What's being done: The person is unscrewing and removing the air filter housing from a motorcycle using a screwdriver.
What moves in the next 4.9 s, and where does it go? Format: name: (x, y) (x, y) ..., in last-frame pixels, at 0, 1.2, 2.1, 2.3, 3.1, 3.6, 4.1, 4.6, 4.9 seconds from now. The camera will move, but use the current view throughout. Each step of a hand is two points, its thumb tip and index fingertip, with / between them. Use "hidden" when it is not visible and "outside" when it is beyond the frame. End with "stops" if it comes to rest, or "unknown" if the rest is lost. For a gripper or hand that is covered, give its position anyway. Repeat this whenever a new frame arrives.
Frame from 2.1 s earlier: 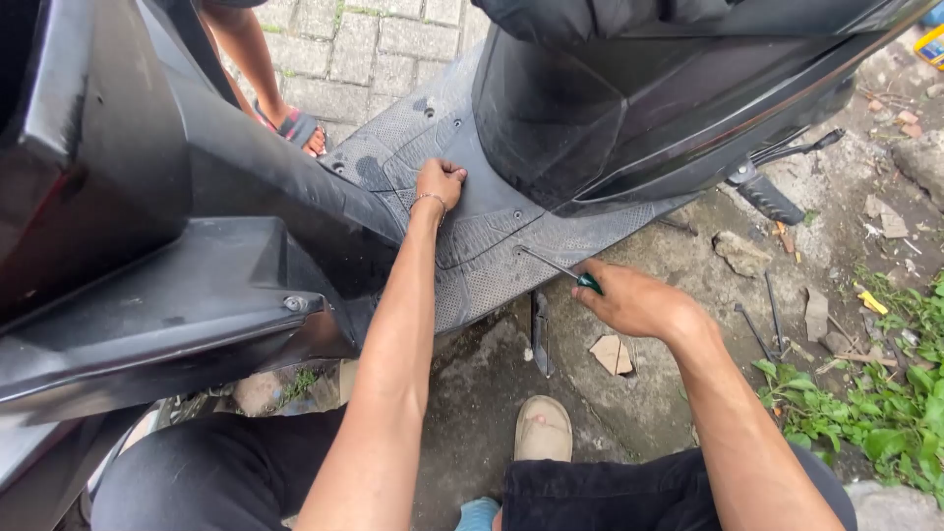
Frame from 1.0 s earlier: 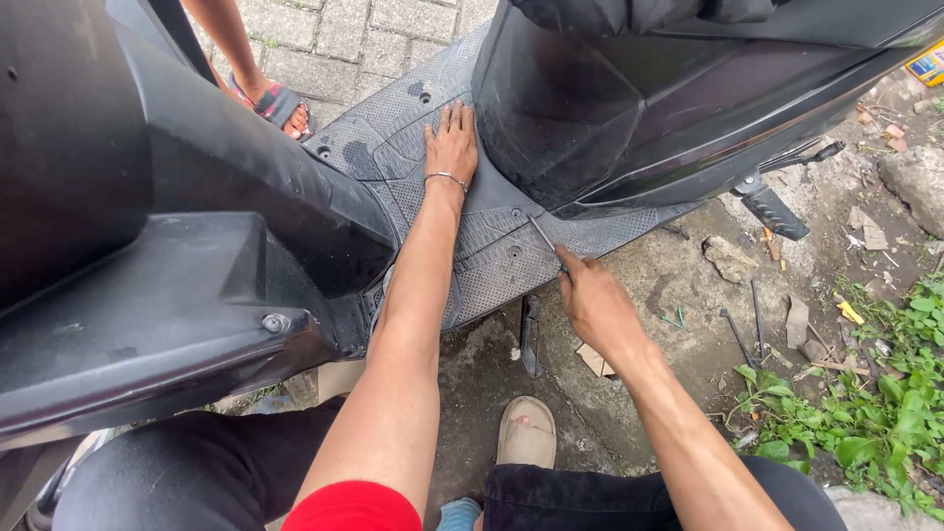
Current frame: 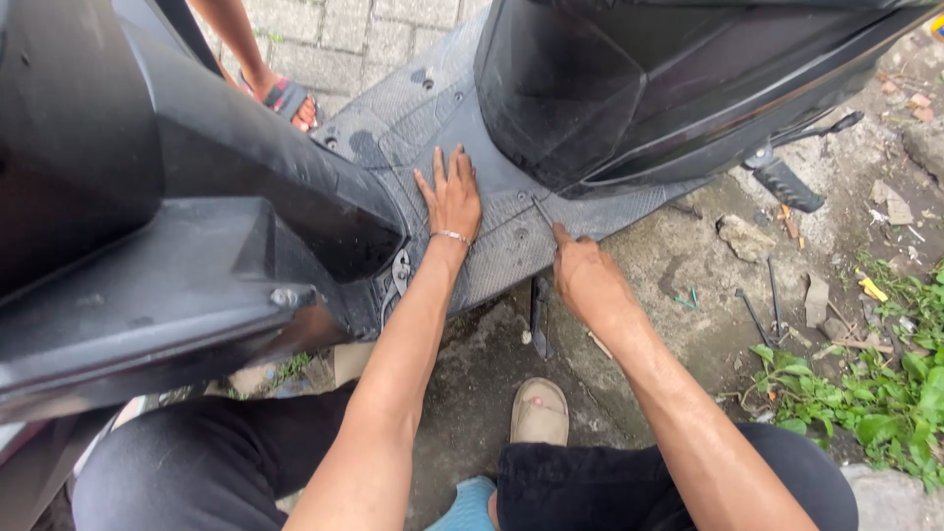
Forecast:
green-handled screwdriver: (550, 221) (553, 265) (671, 283) (603, 250) (686, 254) (668, 217) (663, 215) stops
left hand: (472, 171)/(466, 158) (487, 294)/(487, 289) (504, 274)/(507, 261) (500, 293)/(508, 278) (494, 224)/(494, 219) (510, 192)/(511, 186) (511, 196)/(513, 191) (513, 194)/(517, 193) (515, 189)/(514, 189)
right hand: (565, 263)/(559, 236) (558, 291)/(556, 257) (683, 193)/(682, 164) (586, 265)/(580, 222) (655, 270)/(648, 237) (634, 226)/(624, 189) stops

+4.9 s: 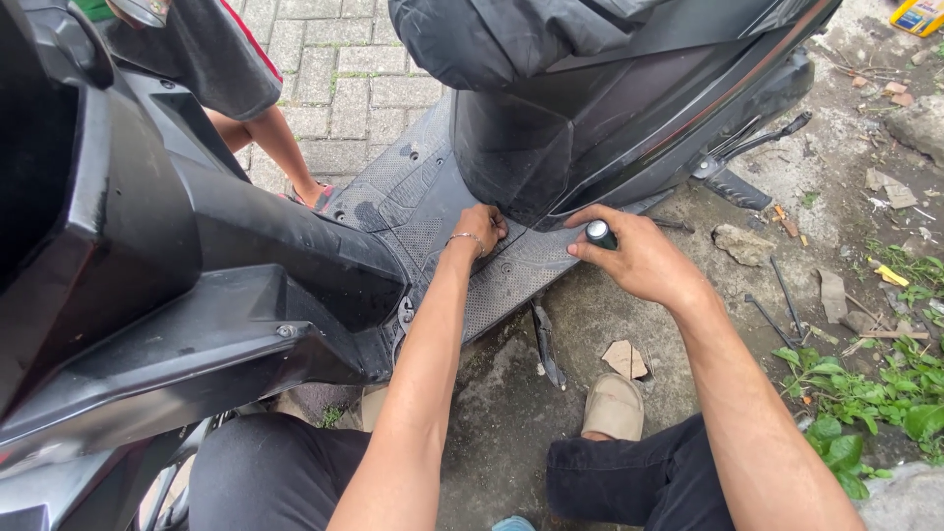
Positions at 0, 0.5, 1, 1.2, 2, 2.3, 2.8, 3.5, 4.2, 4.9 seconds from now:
green-handled screwdriver: (599, 235) (598, 235) (595, 237) (597, 236) (532, 206) (524, 204) (523, 203) (495, 189) (478, 203) (493, 206)
right hand: (571, 246)/(563, 219) (569, 250)/(563, 223) (565, 250)/(558, 225) (567, 251)/(562, 225) (512, 212)/(519, 193) (505, 212)/(514, 192) (500, 212)/(510, 194) (485, 198)/(481, 173) (472, 204)/(475, 175) (492, 206)/(473, 189)

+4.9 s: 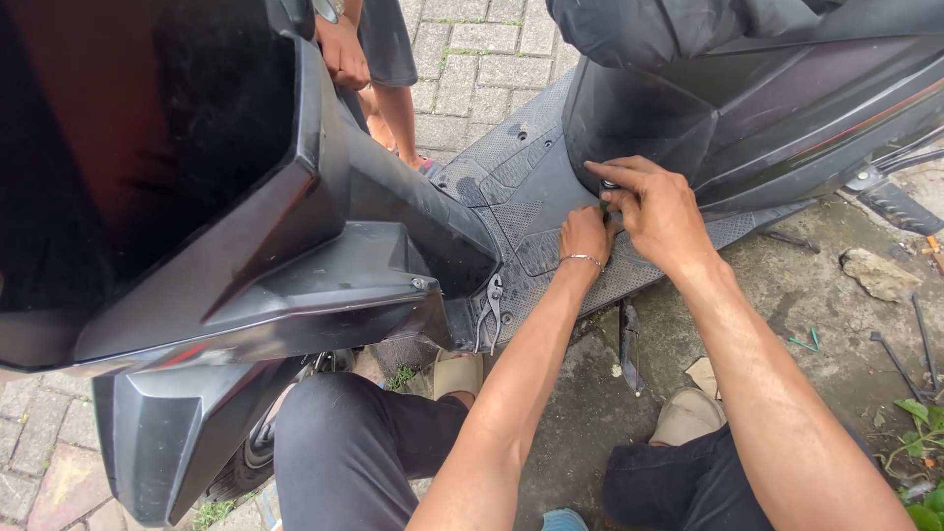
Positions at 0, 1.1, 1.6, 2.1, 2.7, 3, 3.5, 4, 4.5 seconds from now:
green-handled screwdriver: (609, 189) (619, 190) (597, 218) hidden hidden hidden hidden hidden (606, 208)
left hand: (616, 224)/(604, 224) (612, 217)/(608, 212) (601, 222)/(598, 223) (604, 234)/(605, 224) (607, 230)/(606, 225) (618, 224)/(611, 218) (617, 230)/(612, 212) (608, 229)/(607, 209) (608, 276)/(601, 236)
right hand: (608, 189)/(590, 170) (609, 181)/(618, 152) (596, 201)/(599, 187) (594, 183)/(597, 179) (587, 188)/(592, 185) (599, 180)/(610, 180) (583, 177)/(604, 175) (590, 176)/(606, 175) (609, 199)/(618, 178)

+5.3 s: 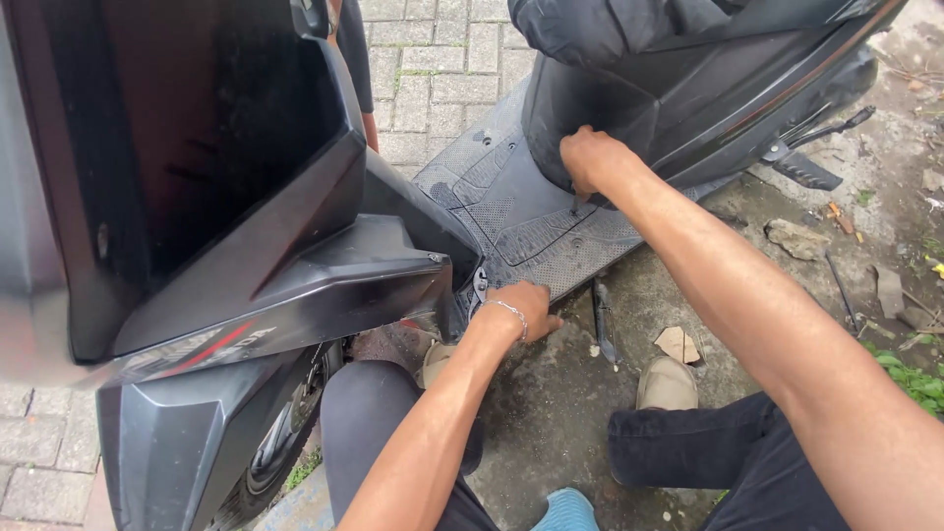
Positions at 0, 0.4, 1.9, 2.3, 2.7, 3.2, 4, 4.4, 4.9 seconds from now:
green-handled screwdriver: (577, 198) (568, 204) (570, 201) (572, 191) (579, 200) (597, 194) (570, 209) (590, 209) (656, 283)
left hand: (561, 322)/(541, 302) (566, 323)/(549, 304) (567, 316)/(552, 291) (569, 319)/(557, 295) (581, 325)/(570, 300) (588, 369)/(576, 352) (591, 377)/(585, 360) (545, 366)/(537, 357) (485, 317)/(491, 314)
right hand: (579, 188)/(580, 155) (560, 178)/(557, 164) (575, 195)/(566, 172) (578, 174)/(581, 156) (581, 178)/(592, 185) (610, 194)/(615, 175) (577, 182)/(581, 188) (605, 214)/(613, 202) (656, 309)/(678, 311)

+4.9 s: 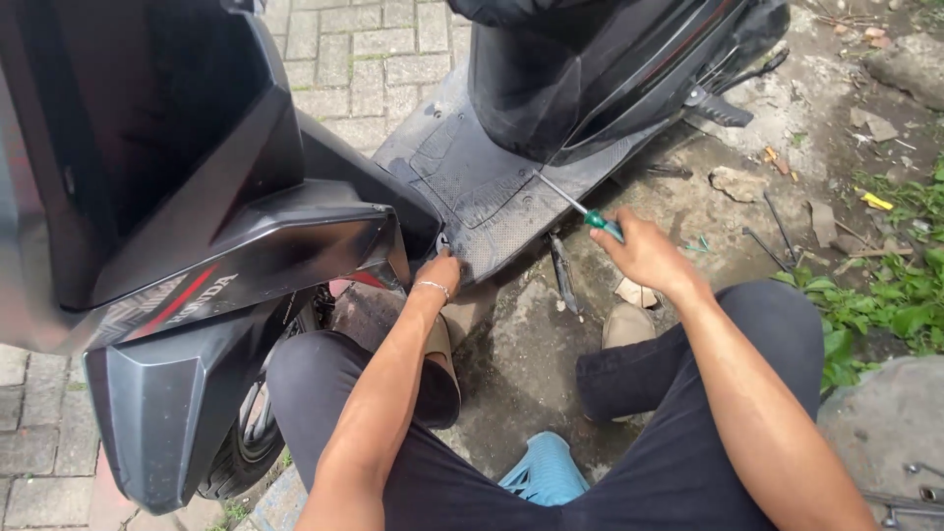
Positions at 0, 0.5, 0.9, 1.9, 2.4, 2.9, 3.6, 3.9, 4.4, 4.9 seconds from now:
green-handled screwdriver: (592, 217) (601, 220) (597, 215) (605, 214) (612, 225) (595, 237) (594, 238) stops
left hand: (450, 274)/(456, 273) (448, 265)/(451, 263) (452, 262)/(456, 266) (459, 147)/(451, 145) (447, 150)/(448, 136) (463, 107)/(463, 114) (461, 121)/(464, 125) stops
right hand: (592, 239)/(613, 241) (605, 238)/(619, 241) (605, 237)/(616, 240) (620, 232)/(620, 235) (624, 238)/(629, 244) (608, 248)/(612, 254) (606, 249)/(611, 255) stops

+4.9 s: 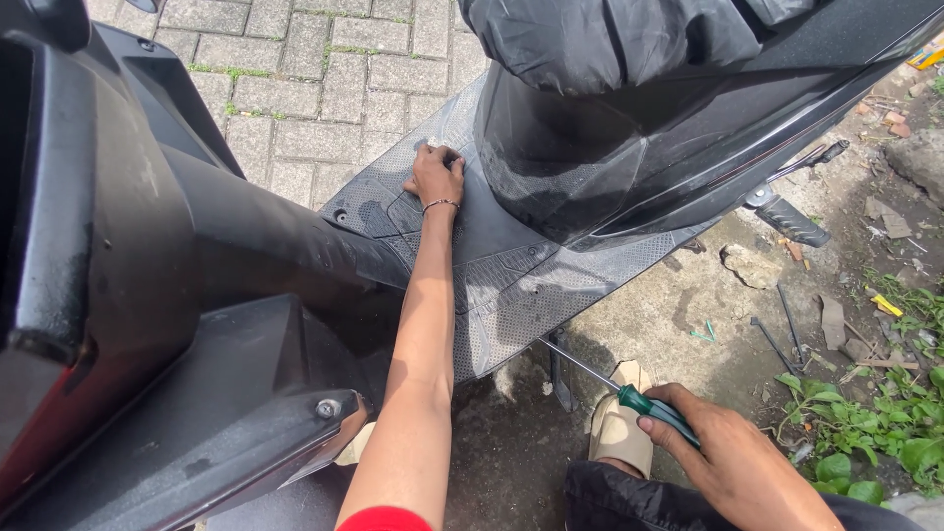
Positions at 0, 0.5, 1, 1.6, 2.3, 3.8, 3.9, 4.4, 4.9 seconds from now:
green-handled screwdriver: (624, 394) (624, 394) (623, 395) (622, 392) (607, 368) (465, 117) stops
left hand: (459, 159)/(459, 160) (460, 160)/(461, 160) (455, 162)/(463, 159) (455, 163)/(466, 157) (450, 180)/(455, 169) (502, 276)/(480, 238) stops
right hand: (643, 422)/(637, 411) (644, 426)/(643, 403) (643, 427)/(641, 408) (640, 425)/(638, 406) (626, 396)/(624, 386) (459, 103)/(467, 78) stops

